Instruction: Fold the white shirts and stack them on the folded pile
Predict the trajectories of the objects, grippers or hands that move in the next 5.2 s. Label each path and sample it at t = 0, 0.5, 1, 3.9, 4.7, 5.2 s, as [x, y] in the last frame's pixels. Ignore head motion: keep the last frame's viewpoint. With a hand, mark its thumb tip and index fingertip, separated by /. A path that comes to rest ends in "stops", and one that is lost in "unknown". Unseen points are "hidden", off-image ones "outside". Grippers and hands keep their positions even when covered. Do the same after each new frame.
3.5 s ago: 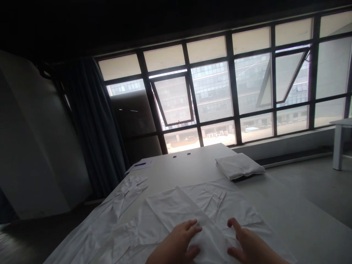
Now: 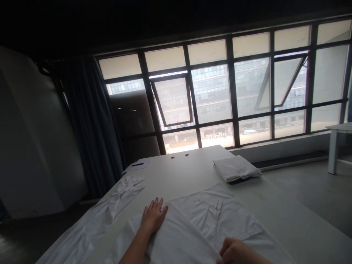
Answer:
white shirt: [190, 235] [190, 232] [184, 233] [175, 227] stops
left hand: [166, 208]/[161, 201] [141, 222]/[141, 211] [162, 262]/[162, 237] [117, 255]/[108, 263] [114, 246]/[113, 255] [110, 251]/outside
right hand: outside [228, 262]/[217, 233] [215, 245]/[208, 219] [243, 214]/[244, 217] [240, 209]/[242, 214] [240, 208]/[244, 214]

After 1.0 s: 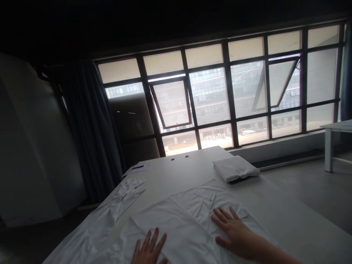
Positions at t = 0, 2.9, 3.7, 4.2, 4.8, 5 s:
white shirt: [187, 231] [178, 225] stops
left hand: [167, 260]/[166, 236] [123, 254]/[114, 263] [119, 246]/[118, 255] [115, 251]/outside [131, 239]/[131, 236] [170, 247]/[170, 227]
right hand: [217, 241]/[210, 217] [243, 210]/[244, 213] [240, 206]/[243, 211] stops

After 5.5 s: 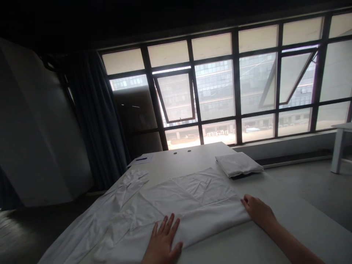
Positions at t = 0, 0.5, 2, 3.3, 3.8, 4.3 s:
white shirt: [181, 213] [182, 209] [182, 211] [183, 213] [182, 216] [193, 221]
left hand: [180, 245]/[179, 220] [194, 224]/[195, 210] [208, 231]/[207, 213] [172, 240]/[166, 218] [138, 253]/[138, 232] [168, 253]/[166, 227]
right hand: [243, 200]/[246, 205] [245, 201]/[246, 204] [217, 239]/[207, 222] [225, 219]/[220, 205] [238, 221]/[235, 206] [224, 241]/[218, 220]

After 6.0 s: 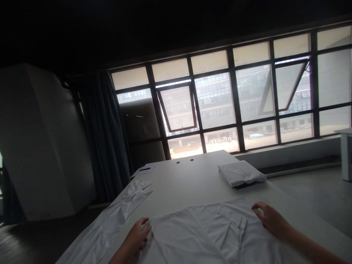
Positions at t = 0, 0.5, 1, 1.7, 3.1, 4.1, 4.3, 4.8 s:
white shirt: [203, 239] [203, 236] [202, 232] [205, 243] [207, 241] [205, 242] stops
left hand: [153, 223]/[149, 219] [157, 216]/[152, 218] [155, 205]/[150, 211] [144, 250]/[147, 242] [196, 242]/[200, 241] [194, 242]/[194, 221] [194, 240]/[194, 220] [191, 239]/[187, 220]
right hand: [255, 210]/[253, 211] [242, 200]/[242, 196] [240, 187]/[241, 189] [264, 223]/[263, 225] [264, 221]/[262, 223] [209, 226]/[204, 212] [198, 231]/[200, 214] [229, 220]/[230, 207]

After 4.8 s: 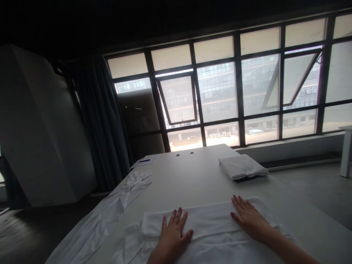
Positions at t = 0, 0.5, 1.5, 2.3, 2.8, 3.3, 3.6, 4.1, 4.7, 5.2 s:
left hand: [192, 232]/[187, 213] [150, 220]/[146, 212] [146, 214]/[147, 212] [205, 241]/[202, 217] [188, 242]/[178, 216] outside/[199, 224] outside/[199, 224] outside/[193, 225] outside/[192, 227] outside/[191, 227]
right hand: [232, 213]/[232, 200] [245, 210]/[245, 198] [259, 206]/[256, 198] [231, 228]/[224, 209] [244, 217]/[243, 202] [229, 238]/[225, 215] [236, 223]/[235, 207] [239, 219]/[238, 204] [237, 213]/[237, 201] [237, 219]/[237, 203]

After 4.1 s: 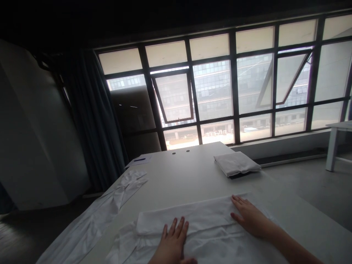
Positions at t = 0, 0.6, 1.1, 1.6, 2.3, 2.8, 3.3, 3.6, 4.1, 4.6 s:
white shirt: [200, 233] [200, 233] [201, 233] [203, 232] [214, 230] [236, 226] [241, 226] [241, 227] [239, 227] [238, 226]
left hand: [195, 263]/[188, 222] outside/[186, 224] outside/[186, 224] [172, 256]/[168, 220] [180, 237]/[171, 214] [163, 223]/[150, 211] [168, 216]/[163, 212] [172, 219]/[168, 210] [161, 240]/[163, 220] [211, 255]/[205, 220]
right hand: [232, 214]/[231, 200] [230, 209]/[230, 197] [230, 214]/[230, 199] [244, 206]/[247, 194] [224, 233]/[217, 211] [248, 207]/[247, 205] [222, 229]/[218, 208] [222, 223]/[220, 206] [226, 228]/[218, 215] [218, 240]/[209, 216]

